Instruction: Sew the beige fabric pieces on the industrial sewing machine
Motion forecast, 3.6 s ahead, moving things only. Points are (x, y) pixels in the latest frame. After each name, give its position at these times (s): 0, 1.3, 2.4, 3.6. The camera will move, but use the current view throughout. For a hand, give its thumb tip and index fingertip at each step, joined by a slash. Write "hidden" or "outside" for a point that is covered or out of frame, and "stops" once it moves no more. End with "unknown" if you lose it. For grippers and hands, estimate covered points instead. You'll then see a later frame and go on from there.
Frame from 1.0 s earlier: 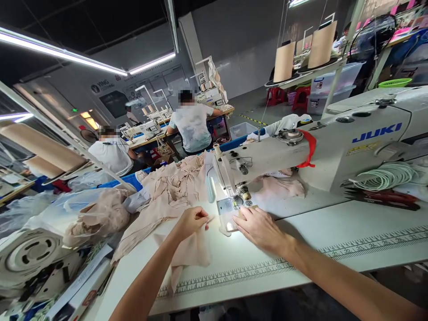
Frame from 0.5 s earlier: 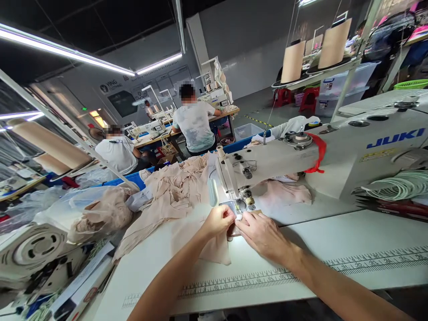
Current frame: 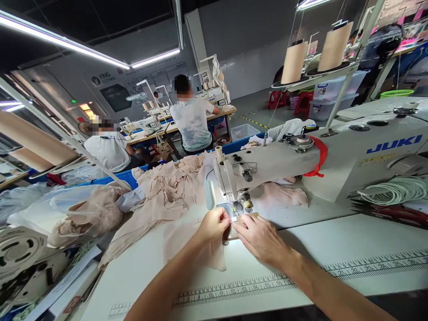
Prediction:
sheer beige fabric panel: (194, 243) (186, 239) (185, 235) (182, 231)
left hand: (227, 222)/(225, 223) (230, 234)/(240, 232) (233, 225)/(236, 226) (210, 205)/(213, 202)
right hand: (243, 230)/(238, 231) (249, 230)/(237, 226) (253, 215)/(246, 216) (246, 213)/(246, 217)

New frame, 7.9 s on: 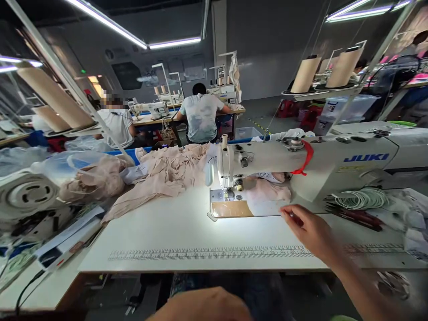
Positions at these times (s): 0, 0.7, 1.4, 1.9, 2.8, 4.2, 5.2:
sheer beige fabric panel: hidden hidden hidden (151, 191) (195, 208) (183, 210) (187, 205)
small pale pink fabric piece: hidden (271, 186) (270, 188) (269, 190) (223, 209) (226, 205) hidden
left hand: outside (266, 191)/(266, 190) (193, 200)/(194, 200) (172, 192)/(170, 193) (220, 204)/(218, 205) (220, 211)/(227, 212) (224, 207)/(228, 205)
right hand: (282, 213)/(280, 214) (276, 191)/(277, 193) unknown

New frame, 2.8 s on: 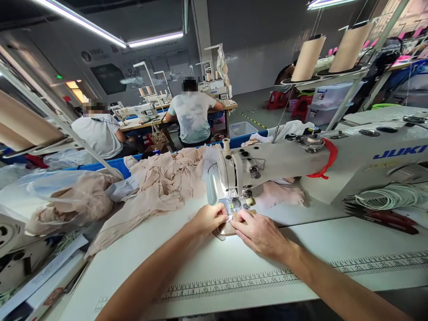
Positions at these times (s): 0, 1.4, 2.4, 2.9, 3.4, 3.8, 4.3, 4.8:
sheer beige fabric panel: (197, 230) (183, 236) (187, 228) (187, 231) (188, 231) (193, 243) (192, 262) (163, 257)
left hand: (226, 218)/(223, 219) (228, 230)/(236, 229) (231, 221)/(235, 217) (231, 222)/(234, 218) (230, 216)/(233, 214) (209, 212)/(207, 220) (200, 224)/(196, 228) (173, 225)/(174, 226)
right hand: (239, 228)/(237, 229) (239, 227)/(236, 228) (250, 211)/(245, 214) (248, 198)/(252, 207) (248, 200)/(253, 211) (235, 220)/(235, 223) (224, 221)/(222, 225) unknown

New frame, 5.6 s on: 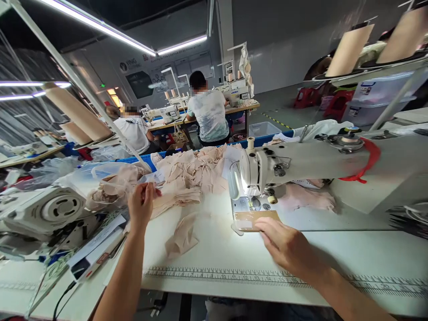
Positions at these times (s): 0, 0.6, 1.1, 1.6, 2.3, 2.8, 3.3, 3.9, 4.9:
sheer beige fabric panel: (185, 235) (205, 232) (201, 225) (200, 226) (196, 227) (196, 227) (195, 226) (194, 224) (212, 249)
left hand: (158, 186)/(158, 190) (231, 210)/(228, 216) (245, 215)/(240, 216) (245, 214)/(240, 215) (245, 231)/(254, 222) (247, 222)/(253, 216) (249, 223)/(251, 220) (248, 218)/(253, 214) (221, 226)/(214, 228)
right hand: (265, 232)/(253, 230) (255, 234)/(246, 223) (265, 228)/(255, 228) (268, 228)/(253, 219) (266, 226)/(251, 218) (275, 221)/(262, 217) (266, 204)/(265, 211) (266, 199)/(268, 210) (228, 304)/(225, 271)

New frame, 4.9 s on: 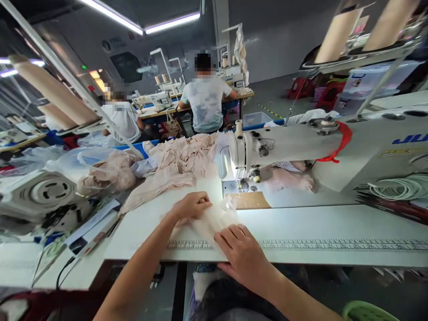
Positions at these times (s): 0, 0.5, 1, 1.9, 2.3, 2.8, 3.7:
sheer beige fabric panel: (204, 225) (208, 282) hidden hidden hidden hidden hidden
small pale pink fabric piece: hidden hidden hidden (287, 176) (286, 180) (284, 178) (236, 201)
left hand: (212, 204)/(206, 207) (177, 280)/(167, 286) unknown

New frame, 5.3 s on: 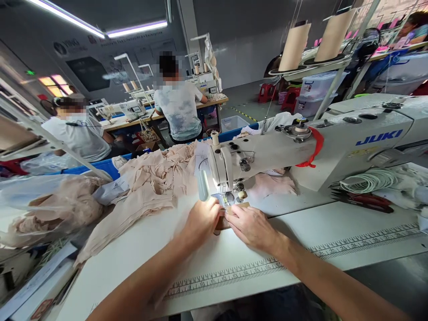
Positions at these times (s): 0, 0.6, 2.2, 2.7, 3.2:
sheer beige fabric panel: (184, 232) (181, 230) (188, 215) hidden hidden
left hand: (219, 211)/(222, 214) (223, 221)/(229, 212) (218, 209)/(227, 204) unknown
right hand: (234, 222)/(232, 224) (238, 207)/(235, 210) (241, 194)/(244, 205) unknown

